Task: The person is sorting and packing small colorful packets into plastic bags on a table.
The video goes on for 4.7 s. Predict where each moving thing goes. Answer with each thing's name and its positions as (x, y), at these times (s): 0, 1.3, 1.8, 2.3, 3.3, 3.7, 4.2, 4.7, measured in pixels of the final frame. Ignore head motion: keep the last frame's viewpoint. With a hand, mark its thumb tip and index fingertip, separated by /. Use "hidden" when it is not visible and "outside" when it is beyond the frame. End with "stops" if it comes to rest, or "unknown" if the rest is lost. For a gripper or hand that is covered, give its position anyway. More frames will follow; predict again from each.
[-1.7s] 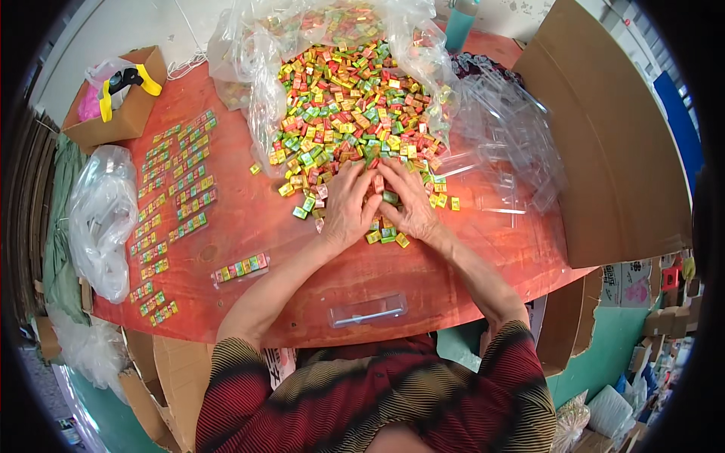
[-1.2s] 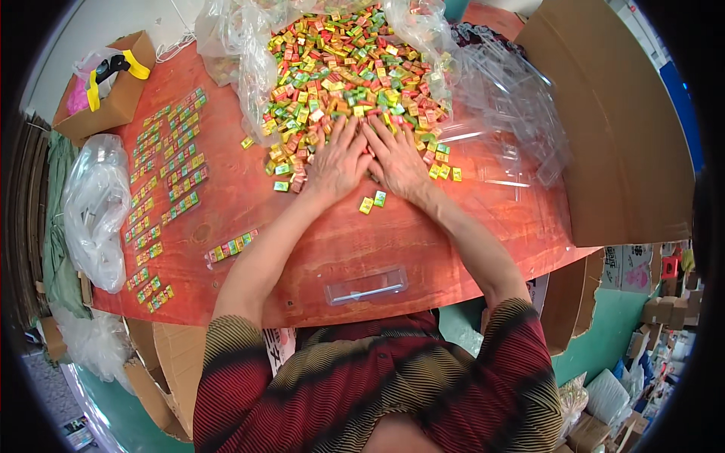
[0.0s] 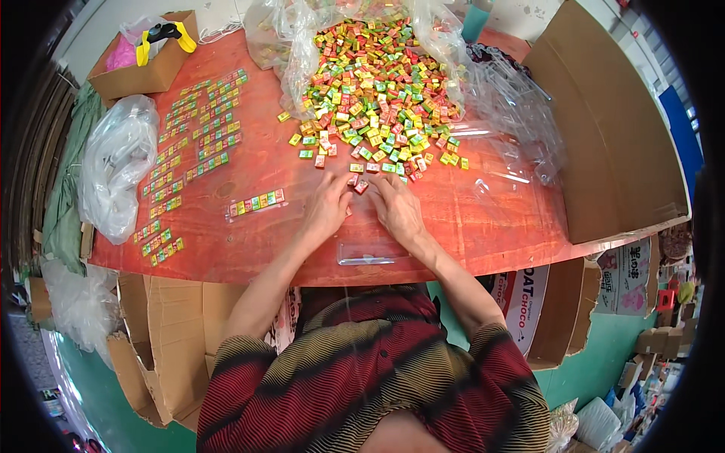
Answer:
left hand: (350, 194)/(351, 178) (292, 190)/(291, 174) (329, 197)/(326, 190) (326, 206)/(318, 199) (352, 203)/(349, 185) (344, 197)/(341, 182) (333, 200)/(331, 185) (348, 206)/(347, 182)
right hand: (375, 198)/(373, 184) (308, 193)/(306, 189) (354, 184)/(356, 178) (339, 205)/(336, 197) (374, 192)/(376, 179) (372, 184)/(370, 176) (346, 176)/(347, 172) (402, 197)/(399, 191)

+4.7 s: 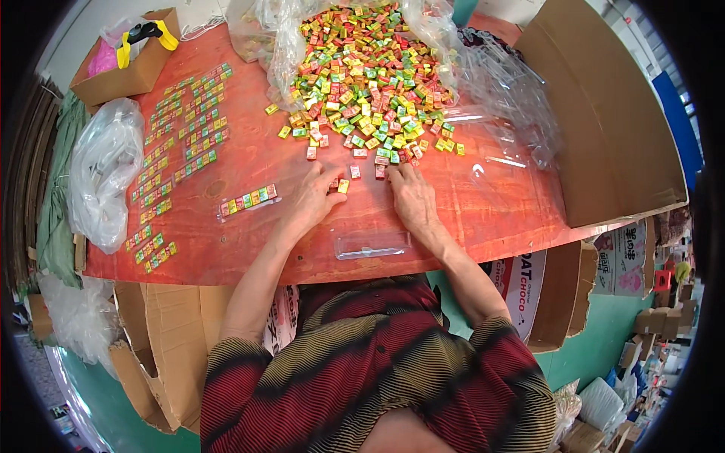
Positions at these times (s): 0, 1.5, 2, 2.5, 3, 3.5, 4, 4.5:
small yellow packet: (343, 186) hidden (351, 193) stops
small red packet: hidden (374, 168) (372, 171) (388, 195) stops
left hand: (344, 198)/(341, 173) (365, 203)/(363, 184) (359, 213)/(353, 182) (333, 212)/(327, 195) (348, 212)/(339, 177) (340, 208)/(339, 189) (325, 213)/(321, 197) (350, 208)/(341, 187)
right hand: (399, 187)/(395, 180) (383, 199)/(379, 187) (377, 182)/(377, 169) (397, 199)/(390, 186) (380, 209)/(378, 182) (371, 209)/(367, 186) (332, 204)/(334, 193) (375, 210)/(377, 182)

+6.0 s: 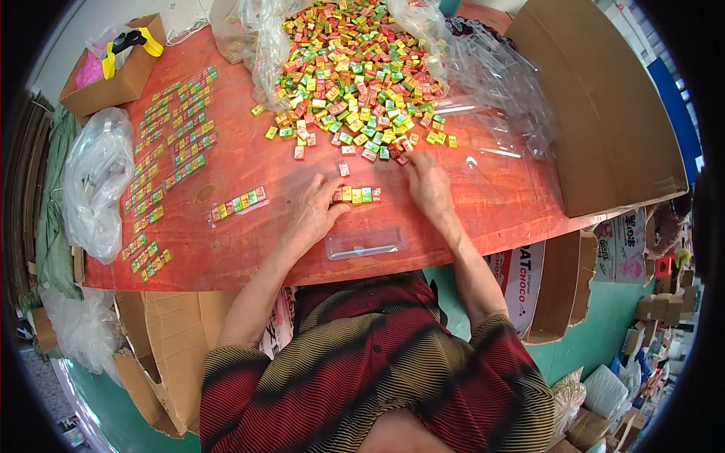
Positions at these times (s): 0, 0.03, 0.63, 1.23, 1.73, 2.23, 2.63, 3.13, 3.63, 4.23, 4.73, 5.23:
small yellow packet: (347, 194) (347, 194) (347, 194) (347, 194) (347, 194) (347, 194) (347, 194) (349, 193) (351, 192) (353, 194) (355, 194) (364, 237)
small yellow packet: (357, 196) (357, 196) (357, 196) (357, 196) (357, 196) (357, 196) (357, 196) (358, 195) (359, 194) (363, 194) (363, 195) (374, 234)
small green packet: (367, 195) (367, 195) (367, 195) (367, 195) (367, 195) (367, 195) hidden hidden hidden (374, 192) (378, 212) (382, 233)
small pink packet: (343, 170) (343, 170) (343, 170) (343, 170) (343, 170) (343, 170) (345, 169) (334, 194) (341, 194) (342, 195) (346, 195) (355, 239)
left hand: (346, 208)/(343, 182) (346, 209)/(344, 183) (343, 208)/(341, 182) (317, 438)/(321, 408) outside (355, 353)/(355, 345) (342, 209)/(337, 186) (328, 211)/(322, 187) (344, 208)/(344, 183) (338, 213)/(336, 183) (350, 207)/(349, 187) (358, 259)/(350, 236)
right hand: (408, 171)/(406, 153) (410, 166)/(407, 150) (420, 170)/(421, 156) (444, 165)/(441, 155) (427, 143)/(427, 139) (428, 156)/(429, 144) (353, 176)/(347, 160) (351, 205)/(350, 178) (370, 206)/(362, 180) (386, 204)/(377, 174) (374, 205)/(365, 185) (384, 263)/(385, 233)

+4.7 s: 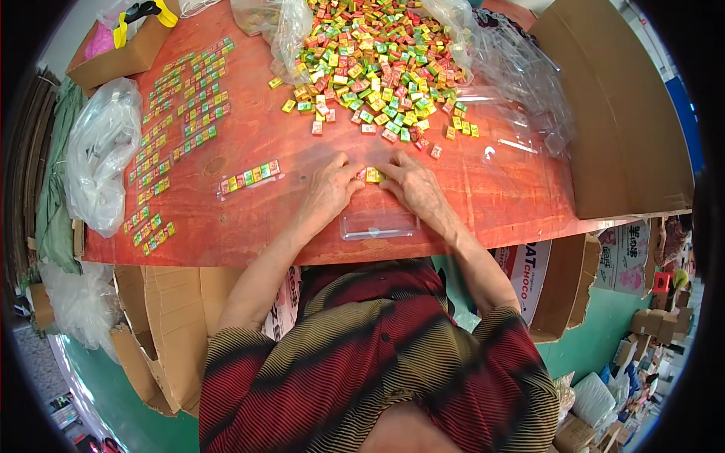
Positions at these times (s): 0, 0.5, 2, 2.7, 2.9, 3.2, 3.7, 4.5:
clear plastic tray: (378, 225) (381, 223) (387, 218) (386, 215) (387, 216) (382, 219) (377, 219) (278, 209)
small yellow packet: (370, 174) (377, 219) hidden (379, 213) (378, 215) (376, 217) (373, 217) hidden
small yellow packet: (378, 176) (387, 217) (387, 214) (388, 215) (388, 215) (386, 218) (384, 218) hidden
small green packet: (391, 195) (395, 217) (395, 216) (398, 215) (398, 216) (396, 218) (403, 219) hidden
small pink packet: (361, 174) (370, 221) hidden hidden hidden hidden (364, 217) hidden
left hand: (364, 187)/(363, 167) (367, 241)/(362, 216) (337, 222)/(328, 185) (382, 230)/(377, 195) (382, 228)/(377, 196) (378, 226)/(370, 189) (351, 221)/(341, 187) (323, 223)/(311, 189)
right hand: (387, 187)/(380, 167) (394, 246)/(397, 216) (346, 224)/(339, 205) (419, 230)/(420, 205) (427, 228)/(424, 207) (415, 227)/(415, 209) (408, 238)/(414, 210) (490, 179)/(493, 167)

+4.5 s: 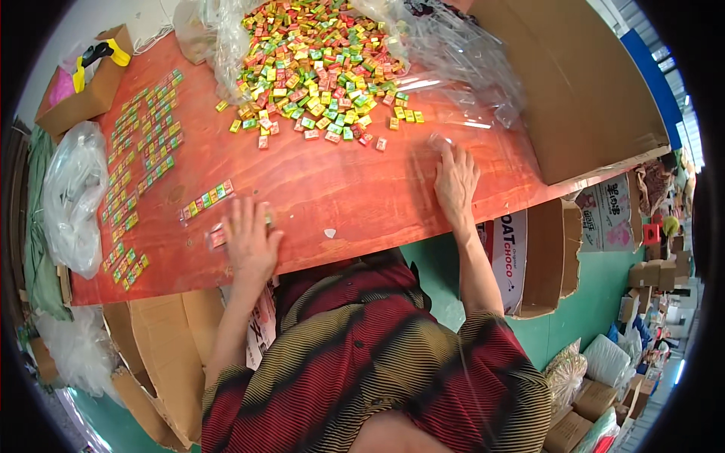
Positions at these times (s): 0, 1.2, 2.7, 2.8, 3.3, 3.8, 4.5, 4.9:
clear plastic tray: (238, 229) (214, 228) (152, 226) (151, 226) (153, 220) stops
clear tray of colorful packets: (207, 200) (207, 200) (154, 193) stops
clear plastic tray: (451, 147) (330, 211) (324, 215) (324, 215) (320, 212) (319, 219) stops
clear plastic tray: hidden (403, 174) (395, 197) (394, 194) (403, 191) (411, 192) stops
left hand: (285, 236)/(267, 205) (326, 230)/(323, 215) (182, 202)/(169, 181) (180, 197)/(164, 178) (319, 239)/(311, 207) (312, 171)/(308, 146) (304, 177)/(303, 160) (291, 184)/(287, 170)
right hand: (444, 163)/(446, 150) (402, 188)/(397, 174) (386, 216)/(382, 194) (385, 216)/(381, 192) (394, 196)/(392, 177) (357, 147)/(352, 139) (333, 168)/(327, 155) (293, 142)/(289, 137)

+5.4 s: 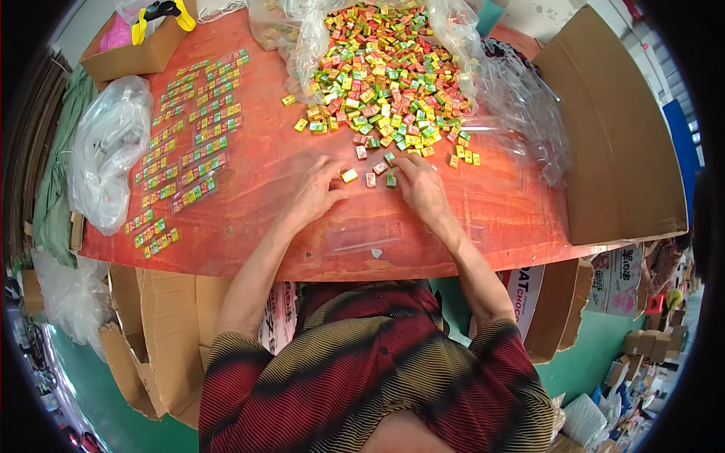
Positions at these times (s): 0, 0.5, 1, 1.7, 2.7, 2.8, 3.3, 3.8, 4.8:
small yellow packet: (349, 176) (351, 177) (349, 181) (346, 187) hidden hidden hidden (377, 185) hidden
small green packet: (391, 179) hidden hidden (371, 185) (383, 184) (384, 186) (387, 187) (387, 186) (377, 216)
small pink packet: (370, 179) (371, 179) (372, 179) (356, 185) (394, 186) (394, 186) (394, 186) (396, 186) hidden
left hand: (346, 193)/(348, 167) (352, 191)/(354, 168) (372, 194)/(373, 171) (355, 197)/(354, 180) (380, 196)/(381, 179) (381, 197)/(383, 180) (384, 196)/(385, 181) (382, 196)/(383, 179) (373, 226)/(373, 211)
right hand: (395, 179)/(392, 162) (380, 186)/(375, 172) (389, 178)/(388, 164) (374, 193)/(380, 175) (411, 190)/(412, 176) (408, 196)/(410, 180) (398, 168)/(393, 159) (409, 203)/(410, 178) (391, 224)/(386, 205)

